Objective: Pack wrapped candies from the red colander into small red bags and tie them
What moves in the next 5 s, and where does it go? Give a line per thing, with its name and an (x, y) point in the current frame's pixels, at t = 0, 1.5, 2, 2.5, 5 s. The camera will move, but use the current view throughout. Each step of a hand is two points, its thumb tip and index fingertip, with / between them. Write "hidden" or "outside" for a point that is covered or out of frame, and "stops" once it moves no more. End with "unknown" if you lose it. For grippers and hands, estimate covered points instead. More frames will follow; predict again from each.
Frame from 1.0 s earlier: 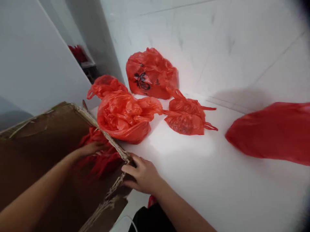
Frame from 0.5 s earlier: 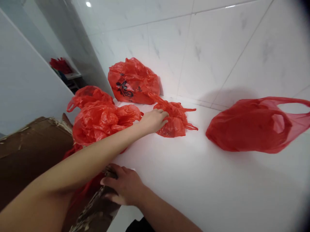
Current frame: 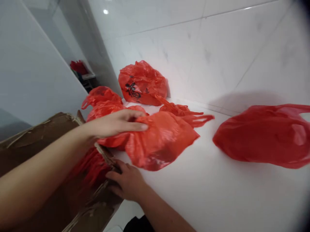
right hand: (109, 190)/(107, 175) (114, 186)/(107, 176) (112, 188)/(106, 176) (111, 185)/(110, 179) (113, 184)/(107, 176)

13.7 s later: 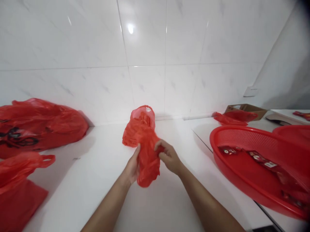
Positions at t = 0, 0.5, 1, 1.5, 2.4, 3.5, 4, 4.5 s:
small red plastic bag: (148, 158) (145, 146) (147, 151) (153, 150) (150, 177) hidden outside outside
dark red wrapped candy: (228, 151) (228, 151) (228, 151) (228, 151) (228, 151) (228, 151) (228, 151) (198, 155)
left hand: (143, 148)/(147, 148) (125, 149)/(127, 147) (118, 149)/(115, 144) (125, 165)/(127, 165) (117, 169)/(120, 166) unknown
right hand: (162, 155)/(157, 152) (176, 142)/(175, 140) (179, 142)/(180, 140) (180, 143)/(178, 140) (166, 182)/(162, 181) (207, 187)/(200, 172) (205, 160)/(199, 147) (196, 146)/(199, 145)

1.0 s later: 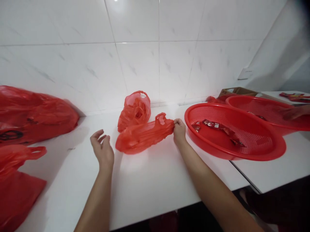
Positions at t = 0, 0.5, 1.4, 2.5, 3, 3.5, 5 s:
small red plastic bag: (144, 136) (149, 135) (148, 159) hidden (167, 205) (161, 204) (167, 195)
dark red wrapped candy: (196, 127) (196, 127) (196, 127) (196, 127) (196, 127) (194, 136) (159, 198)
left hand: (113, 135)/(109, 130) (123, 150)/(124, 150) (115, 154)/(118, 151) unknown
right hand: (175, 125)/(175, 124) (176, 126)/(174, 123) (163, 161)/(160, 161) (201, 161)/(195, 149) (199, 139)/(194, 128) (191, 128)/(193, 127) unknown

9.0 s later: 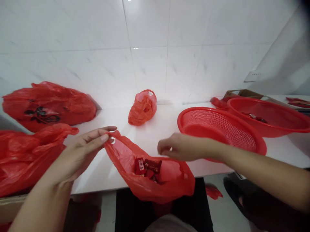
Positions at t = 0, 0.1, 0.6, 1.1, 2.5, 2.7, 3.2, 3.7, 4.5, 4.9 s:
small red plastic bag: (150, 174) (151, 178) (128, 163) (125, 155) (136, 142) (136, 147) (134, 136) (141, 148) (138, 148) (141, 145)
left hand: (108, 135)/(112, 135) (107, 131)/(112, 130) (94, 121)/(99, 124) (102, 139)/(105, 138) (142, 126)/(145, 127) (132, 113)/(137, 120) (134, 114)/(138, 123) (126, 145)/(140, 142) (117, 143)/(123, 145) (131, 132)/(134, 135)
right hand: (169, 155)/(162, 157) (175, 171)/(165, 167) (165, 171)/(160, 170) (161, 123)/(151, 118) (124, 98)/(121, 97) (132, 117)/(131, 109) (142, 118)/(140, 117) (143, 123)/(135, 123) (161, 129)/(159, 133) (148, 132)/(148, 134)

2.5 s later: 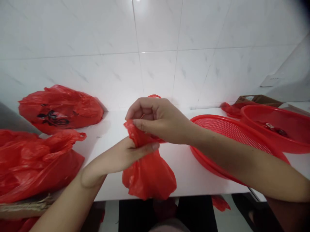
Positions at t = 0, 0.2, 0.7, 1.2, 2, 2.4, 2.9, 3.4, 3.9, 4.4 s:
small red plastic bag: (148, 169) (146, 170) (143, 155) (149, 166) (145, 159) (148, 154) (150, 146) stops
left hand: (153, 145)/(155, 145) (142, 129)/(146, 135) (144, 129)/(147, 138) (134, 160)/(149, 158) (124, 154)/(130, 156) (137, 141)/(140, 143) (143, 135)/(141, 137) (142, 136)/(145, 137) (141, 143)/(144, 137) (138, 139)/(141, 142)
right hand: (136, 121)/(133, 121) (143, 136)/(141, 126) (152, 135)/(150, 134) (152, 136)/(143, 135) (169, 139)/(167, 143) (155, 141)/(154, 142) (158, 133)/(159, 135) (161, 133)/(161, 134) (162, 133)/(163, 135) (168, 131)/(166, 132)

